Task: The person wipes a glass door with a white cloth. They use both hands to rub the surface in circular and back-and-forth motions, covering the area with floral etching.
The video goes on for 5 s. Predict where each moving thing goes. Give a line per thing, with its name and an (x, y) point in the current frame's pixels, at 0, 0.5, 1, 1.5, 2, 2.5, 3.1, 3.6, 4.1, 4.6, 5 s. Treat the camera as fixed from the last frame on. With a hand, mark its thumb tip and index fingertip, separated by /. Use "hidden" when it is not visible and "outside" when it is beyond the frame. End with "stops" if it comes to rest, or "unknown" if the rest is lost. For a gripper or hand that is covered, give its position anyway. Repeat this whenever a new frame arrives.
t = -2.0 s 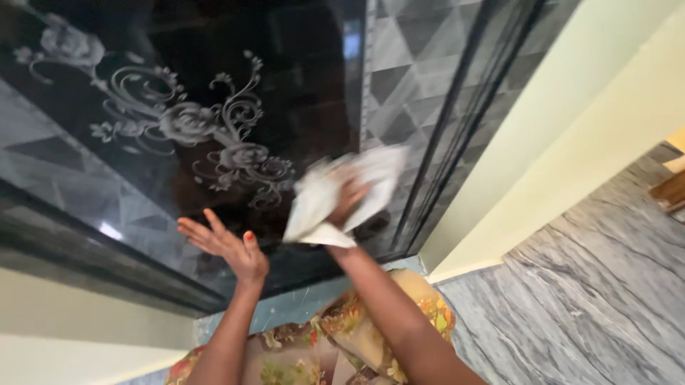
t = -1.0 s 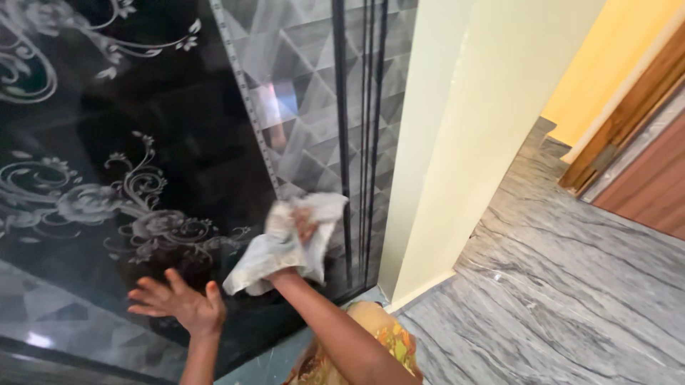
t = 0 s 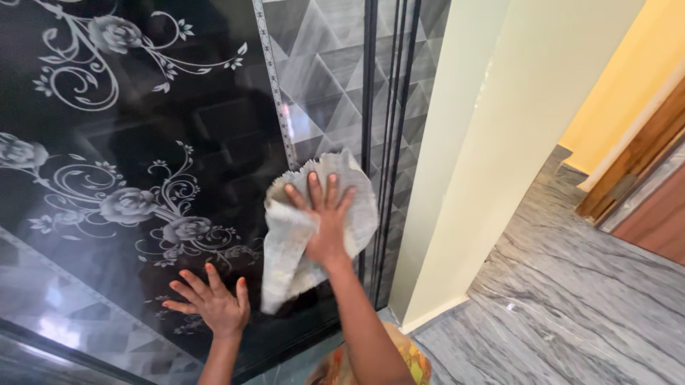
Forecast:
white cloth with frayed edges: (319, 225) (351, 206) (264, 254) (366, 211) (325, 133) (99, 190) (30, 329) (134, 324) (161, 279) (69, 167) (127, 329)
left hand: (241, 278)/(206, 263) (284, 310)/(262, 290) (273, 272)/(226, 255) (392, 221)/(408, 192) (345, 150)/(380, 108) (163, 191)/(150, 135) (37, 306)/outside (137, 312)/(100, 320) (195, 255)/(188, 222) (96, 286)/(54, 263) outside
right hand: (291, 220)/(310, 182) (315, 203)/(331, 179) (262, 250)/(261, 228) (361, 199)/(393, 191) (321, 190)/(344, 157) (182, 275)/(181, 231) (135, 358)/(116, 327) (143, 343)/(154, 306) (193, 304)/(196, 287) (32, 166)/(19, 103) (114, 344)/(68, 340)

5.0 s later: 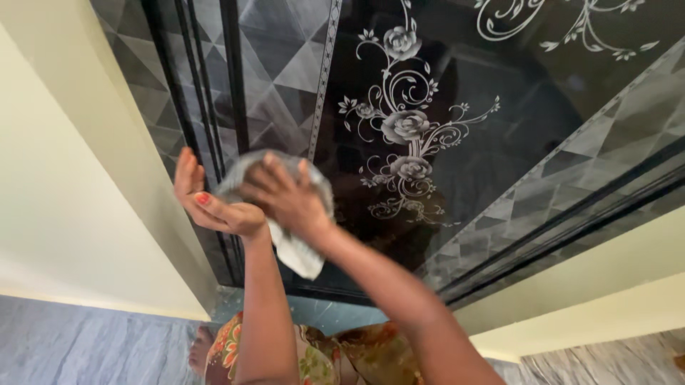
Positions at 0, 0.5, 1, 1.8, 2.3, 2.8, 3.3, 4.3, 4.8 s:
white cloth with frayed edges: (278, 203) (350, 239) (451, 115) (317, 258) (380, 204) (421, 215) (348, 210) (390, 211) (406, 217)
left hand: (199, 196)/(193, 159) (292, 179)/(294, 158) (322, 204)/(306, 175) (323, 206)/(293, 181) (324, 204)/(294, 174) (325, 205)/(303, 172) (322, 209)/(299, 174) (25, 84)/outside (296, 224)/(272, 191)
right hand: (262, 208)/(244, 183) (333, 238)/(324, 225) (430, 79)/(451, 79) (300, 265)/(293, 253) (368, 200)/(390, 187) (413, 198)/(440, 188) (326, 210)/(338, 196) (371, 195)/(389, 175) (391, 203)/(410, 187)

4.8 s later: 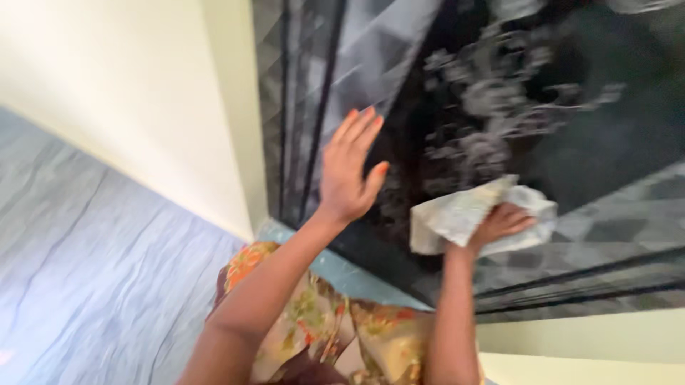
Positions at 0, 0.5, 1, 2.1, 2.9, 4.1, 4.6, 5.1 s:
white cloth with frayed edges: (482, 217) (378, 200) outside (487, 64) (463, 189) (442, 180) (602, 287) (513, 280)
left hand: (378, 169)/(369, 129) (413, 187)/(396, 150) (406, 188)/(384, 151) (406, 165)/(387, 136) (409, 170)/(401, 137) (420, 192)/(408, 144) (422, 190)/(414, 150) (424, 197)/(423, 159)
right hand: (470, 198)/(499, 188) (449, 205)/(474, 189) (601, 147)/outside (418, 108)/(426, 44) (448, 170)/(453, 149) (425, 175)/(463, 156) (602, 257)/(649, 282) (514, 265)/(525, 276)

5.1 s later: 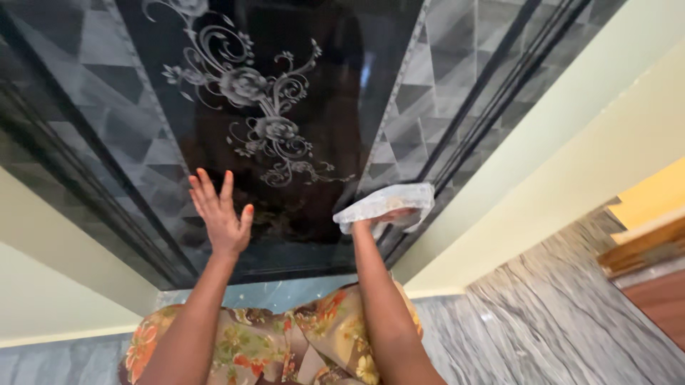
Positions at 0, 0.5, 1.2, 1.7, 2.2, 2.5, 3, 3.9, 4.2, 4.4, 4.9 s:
white cloth with frayed edges: (387, 207) (250, 215) (258, 200) (332, 154) (161, 30) (36, 99) (123, 201) (275, 175) (266, 167) (265, 192) (260, 243)
left hand: (253, 203)/(227, 171) (300, 252)/(271, 218) (282, 199)/(263, 185) (360, 176)/(378, 142) (200, 17)/outside (30, 76)/outside (112, 185)/(85, 170) (298, 182)/(305, 153) (271, 166)/(264, 142) (265, 189)/(254, 175) (268, 258)/(243, 238)
right hand: (380, 196)/(394, 198) (230, 222)/(227, 196) (331, 170)/(351, 147) (410, 167)/(434, 146) (360, 155)/(396, 137) (353, 162)/(386, 142) (346, 171)/(378, 148) (303, 181)/(310, 165) (271, 184)/(274, 155) (270, 203)/(263, 181) (268, 253)/(256, 238)

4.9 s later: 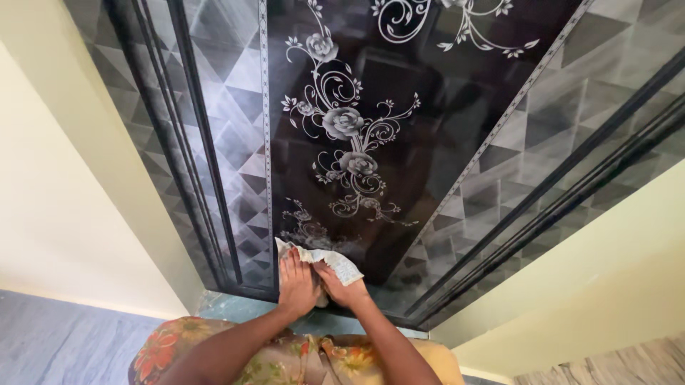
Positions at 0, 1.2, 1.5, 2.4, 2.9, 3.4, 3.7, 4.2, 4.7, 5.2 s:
white cloth with frayed edges: (317, 267) (503, 117) (446, 183) (491, 245) (456, 271) (364, 232) (303, 244) (453, 222) (350, 234) (389, 245)
left hand: (320, 284)/(303, 259) (323, 168)/(285, 135) (328, 181)/(298, 148) (345, 230)/(324, 201) (345, 232)/(323, 205) (342, 251)/(322, 205) (344, 253)/(332, 214) (347, 236)/(331, 201) (393, 333)/(416, 319) (384, 293)/(390, 263)
right hand: (322, 279)/(315, 262) (478, 104)/(565, 82) (417, 172)/(461, 148) (468, 226)/(490, 224) (457, 262)/(479, 266) (365, 219)/(365, 211) (293, 248)/(288, 224) (460, 229)/(492, 231) (345, 231)/(348, 210) (386, 255)/(390, 239)

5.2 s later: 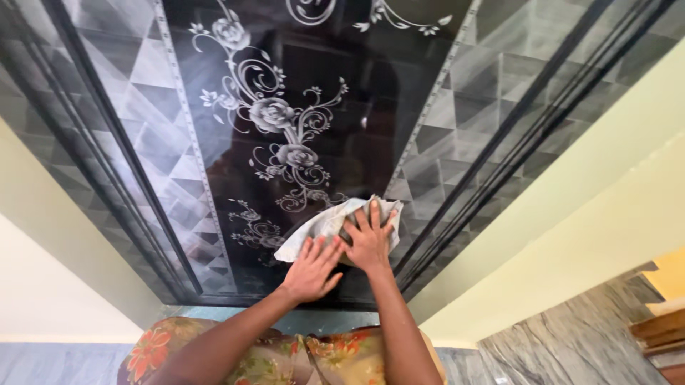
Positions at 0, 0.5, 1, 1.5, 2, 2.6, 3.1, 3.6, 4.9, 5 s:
white cloth with frayed edges: (342, 229) (349, 218) (374, 121) (144, 84) (182, 220) (264, 195) (267, 172) (306, 184) (301, 113) (305, 123)
left hand: (341, 278)/(344, 247) (362, 245)/(368, 210) (416, 134)/(424, 80) (164, 49)/(84, 8) (178, 195)/(140, 190) (303, 199)/(295, 173) (258, 167)/(220, 140) (250, 163)/(244, 160) (291, 112)/(285, 74) (291, 128)/(283, 94)
right hand: (341, 240)/(343, 223) (357, 218)/(374, 201) (343, 210)/(369, 188) (344, 207)/(368, 186) (318, 222)/(334, 201) (260, 245)/(265, 238) (278, 185)/(304, 156) (298, 174)/(328, 147) (297, 98)/(296, 63) (293, 118)/(290, 87)

